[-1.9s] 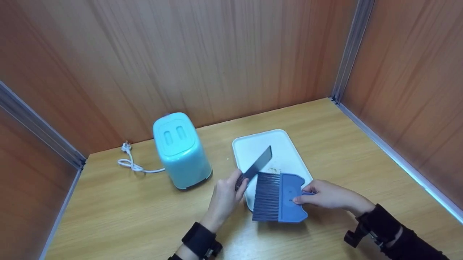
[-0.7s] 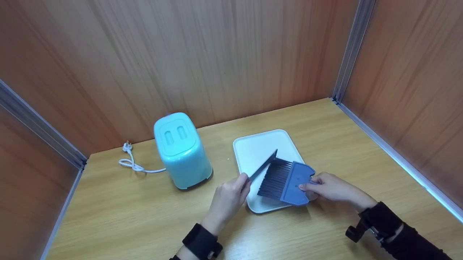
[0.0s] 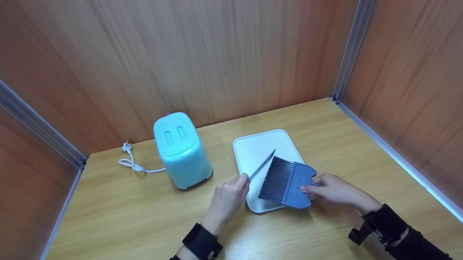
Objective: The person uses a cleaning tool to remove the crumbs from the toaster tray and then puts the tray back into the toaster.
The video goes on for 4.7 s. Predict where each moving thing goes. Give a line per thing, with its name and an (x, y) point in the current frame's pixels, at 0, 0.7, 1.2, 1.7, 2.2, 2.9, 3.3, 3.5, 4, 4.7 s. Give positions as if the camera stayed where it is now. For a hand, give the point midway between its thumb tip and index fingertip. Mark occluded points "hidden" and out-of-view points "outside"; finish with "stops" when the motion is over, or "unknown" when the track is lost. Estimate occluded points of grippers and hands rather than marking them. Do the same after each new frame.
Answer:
blue hand brush: (290, 183) (289, 181) (291, 181) (291, 181) (291, 183) (289, 181) (289, 190) (286, 193) (289, 183) (293, 177)

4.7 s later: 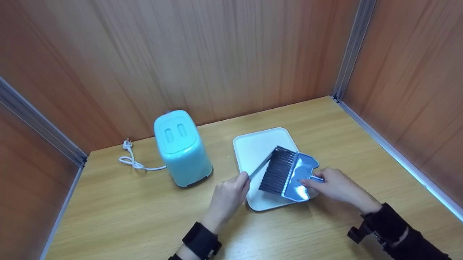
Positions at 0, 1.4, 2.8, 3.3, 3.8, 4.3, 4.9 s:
blue hand brush: (292, 176) (289, 172) (285, 184) (294, 179) (306, 164) (325, 152) (340, 150)
right hand: (308, 184) (304, 182) (304, 190) (309, 187) (324, 177) (336, 167) (349, 166)

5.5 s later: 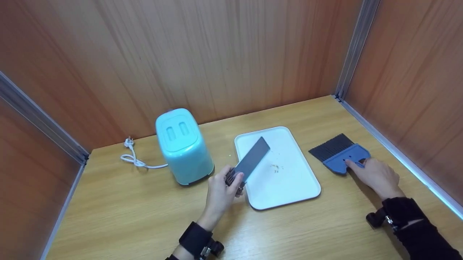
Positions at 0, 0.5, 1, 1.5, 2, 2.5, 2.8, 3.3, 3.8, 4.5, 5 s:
metal toaster crumb tray: (251, 161) (250, 160) (250, 160) (247, 157) (249, 154) (253, 153) (254, 154) (253, 157) (253, 160) (244, 171) (234, 185)
left hand: (239, 175) (237, 174) (237, 174) (236, 170) (238, 166) (244, 167) (247, 169) (250, 174) (243, 181) (218, 169) (183, 153)
right hand: (352, 170) (350, 171) (347, 170) (316, 165) (275, 169) (252, 168) (249, 166) (249, 171) (250, 170) (243, 182) (234, 195)

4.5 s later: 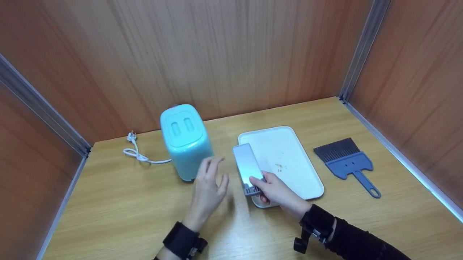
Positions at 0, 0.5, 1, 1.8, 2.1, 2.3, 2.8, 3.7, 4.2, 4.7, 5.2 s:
metal toaster crumb tray: (248, 169) (237, 183) (228, 197) (211, 197) (209, 195) (207, 193) (206, 188) (205, 185) stops
left hand: (223, 166) (188, 148) (185, 143) stops
right hand: (246, 179) (237, 193) (227, 208) (209, 208) (207, 204) (205, 201) (202, 198) (202, 191) (203, 193) (203, 188) (204, 186)

